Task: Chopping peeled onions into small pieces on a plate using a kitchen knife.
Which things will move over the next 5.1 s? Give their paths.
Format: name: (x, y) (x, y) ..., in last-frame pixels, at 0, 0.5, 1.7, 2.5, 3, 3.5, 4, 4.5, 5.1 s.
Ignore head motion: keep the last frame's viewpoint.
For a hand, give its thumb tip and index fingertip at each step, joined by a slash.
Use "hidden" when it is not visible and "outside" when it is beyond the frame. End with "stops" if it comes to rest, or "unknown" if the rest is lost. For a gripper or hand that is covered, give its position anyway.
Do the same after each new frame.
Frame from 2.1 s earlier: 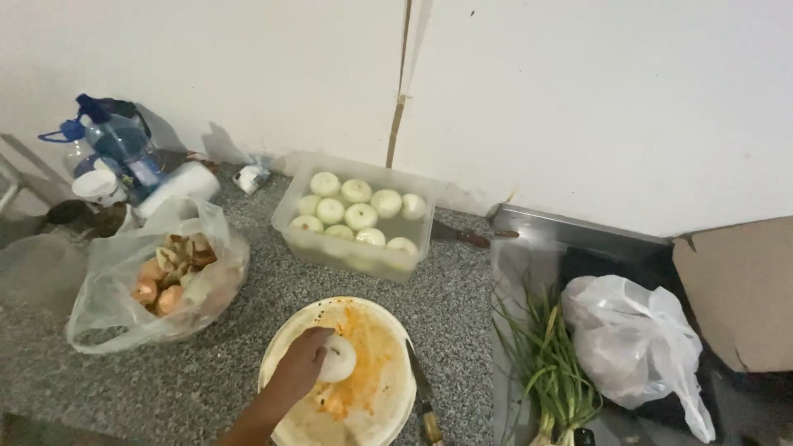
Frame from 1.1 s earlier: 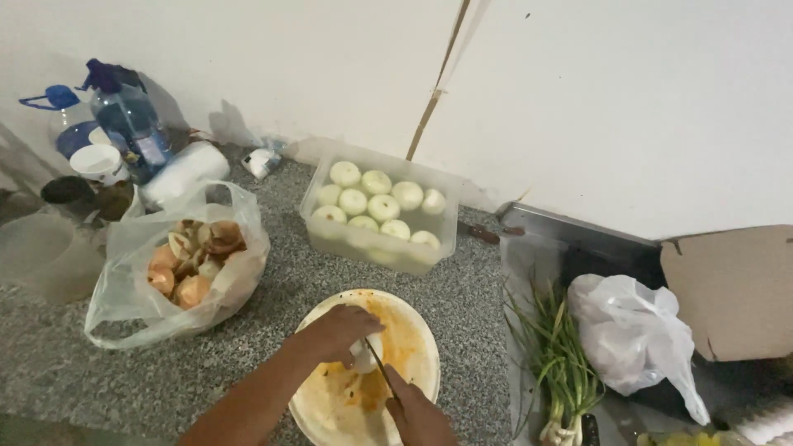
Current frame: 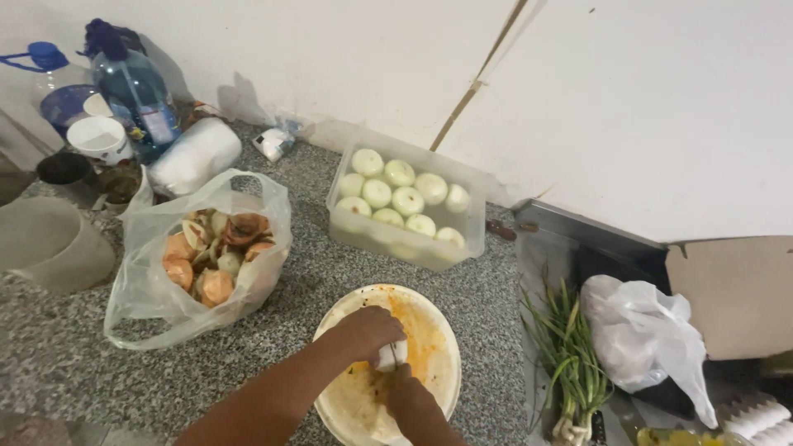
kitchen knife: (396, 359) (395, 370) hidden (449, 429) (445, 384) (443, 383) (441, 384) (441, 393) (444, 387)
peeled white onion: (389, 353) (389, 357) (398, 347) (396, 380) (411, 369) stops
left hand: (373, 365)/(400, 340) (372, 369)/(403, 336) (378, 341)/(403, 321) (372, 395)/(397, 376) (383, 381)/(415, 369) (383, 379)/(415, 370) (385, 379)/(416, 372) (382, 378)/(416, 370) (378, 379)/(417, 372)
right hand: (390, 404)/(402, 377) (401, 396)/(399, 400) unknown

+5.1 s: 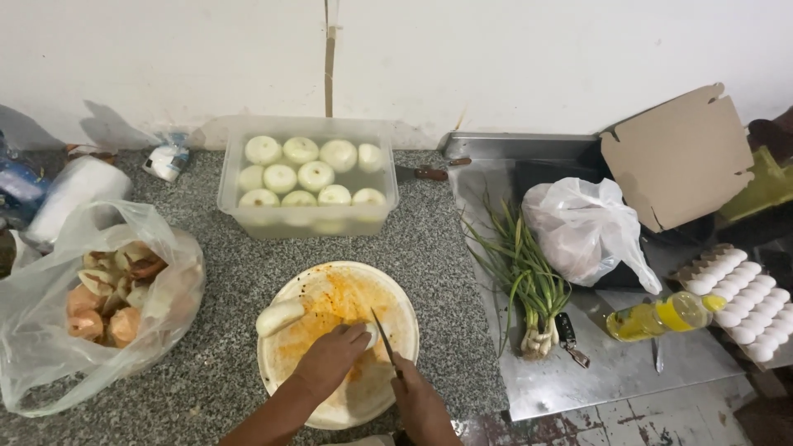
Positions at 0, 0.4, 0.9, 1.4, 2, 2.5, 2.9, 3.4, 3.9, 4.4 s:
kitchen knife: (387, 343) (388, 345) (384, 346) (386, 356) (385, 357) (383, 365) (378, 346) (382, 352) (381, 367) (379, 362)
right hand: (395, 381)/(392, 356) (395, 386)/(395, 358) (392, 390)/(392, 359) (393, 393)/(392, 366) (395, 397)/(393, 368) (391, 399)/(387, 371) (385, 391)/(384, 362) (389, 398)/(391, 365) (388, 403)/(386, 376) (384, 393)/(382, 367)

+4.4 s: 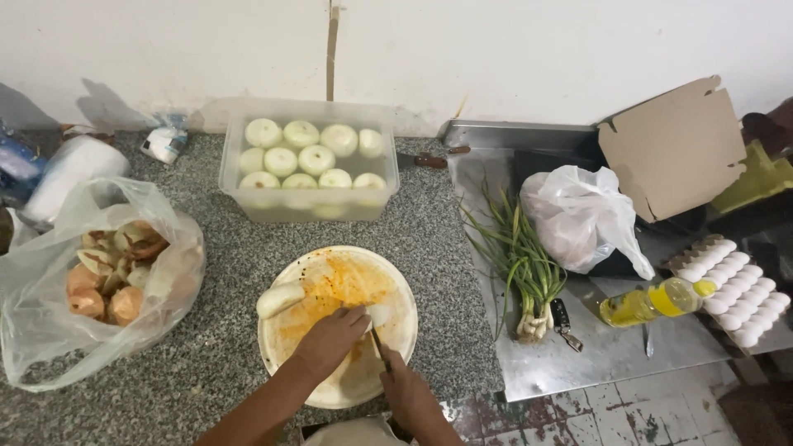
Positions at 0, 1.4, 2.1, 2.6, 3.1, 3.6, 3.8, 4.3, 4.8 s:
right hand: (384, 374)/(381, 350) (385, 385)/(382, 359) (383, 384)/(378, 358) (384, 384)/(383, 347) (382, 378)/(380, 350) (381, 374)/(381, 341) (381, 371)/(378, 341) (381, 377)/(377, 347) (380, 392)/(379, 361)

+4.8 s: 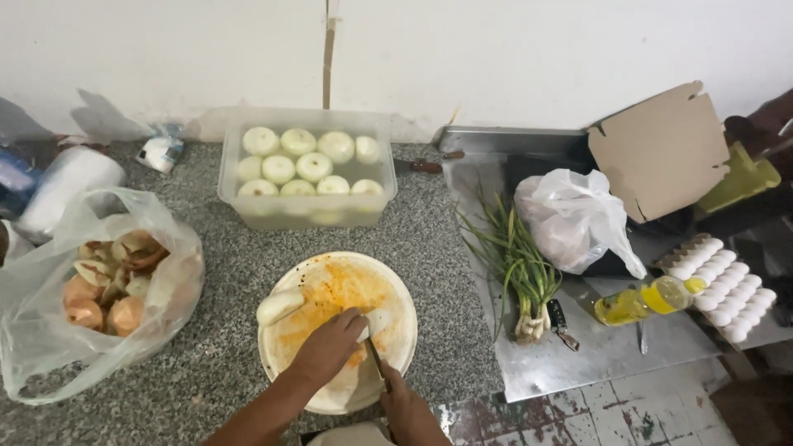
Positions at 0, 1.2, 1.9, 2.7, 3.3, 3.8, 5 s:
peeled white onion: (361, 330) (337, 331) (354, 331) stops
left hand: (351, 346)/(365, 322) (345, 349)/(340, 320) (360, 344)/(355, 324) (352, 345)/(358, 333) (349, 345)/(357, 336) (350, 344)/(359, 330) (349, 346)/(356, 337)
right hand: (383, 394)/(381, 363) (396, 401)/(394, 362) (387, 389)/(387, 350) (381, 387)/(376, 354) (381, 399)/(376, 388) (386, 399)/(387, 363) (385, 400)/(383, 365)

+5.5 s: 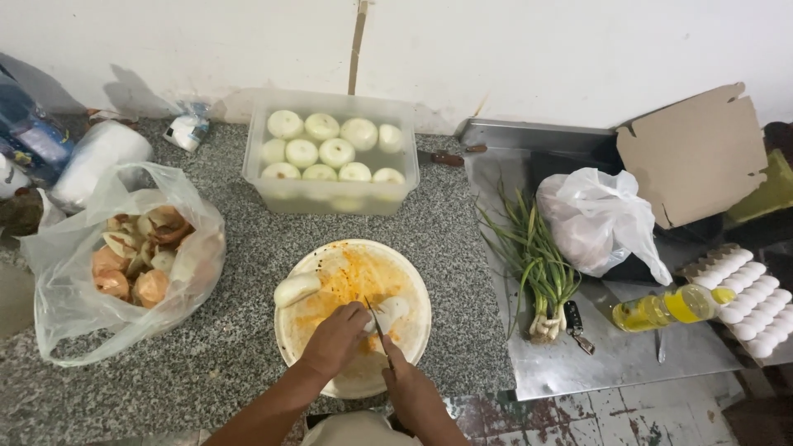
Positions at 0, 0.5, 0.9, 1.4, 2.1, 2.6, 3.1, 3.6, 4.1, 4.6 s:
kitchen knife: (378, 330) (383, 348) (379, 334) (381, 348) (377, 348) (379, 349) (377, 348) (377, 351) (386, 350) (386, 347)
right hand: (386, 371)/(385, 337) (391, 393)/(391, 357) (385, 380)/(387, 340) (391, 398)/(389, 358) (384, 387)/(382, 344) (385, 388)/(384, 348) (385, 389)/(386, 347) (389, 395)/(383, 349) (392, 395)/(389, 354) (398, 402)/(395, 356)

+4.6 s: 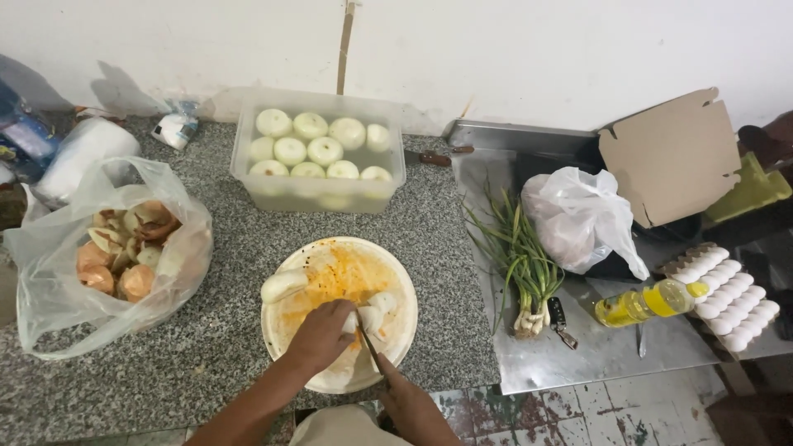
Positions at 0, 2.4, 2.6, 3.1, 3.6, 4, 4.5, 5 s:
peeled white onion: (348, 322) (307, 312) (307, 312) (307, 312) hidden hidden hidden hidden
left hand: (353, 338)/(356, 310) (135, 265)/(141, 251) (279, 314)/(290, 314) (346, 334)/(358, 331) (350, 336)/(352, 334) (349, 332)/(345, 336) stops
right hand: (380, 396)/(378, 352) (404, 401)/(401, 362) (393, 395)/(391, 355) (403, 404)/(394, 361) (384, 382)/(378, 346) (380, 373)/(372, 339) (397, 399)/(387, 364) (378, 381)/(372, 344)

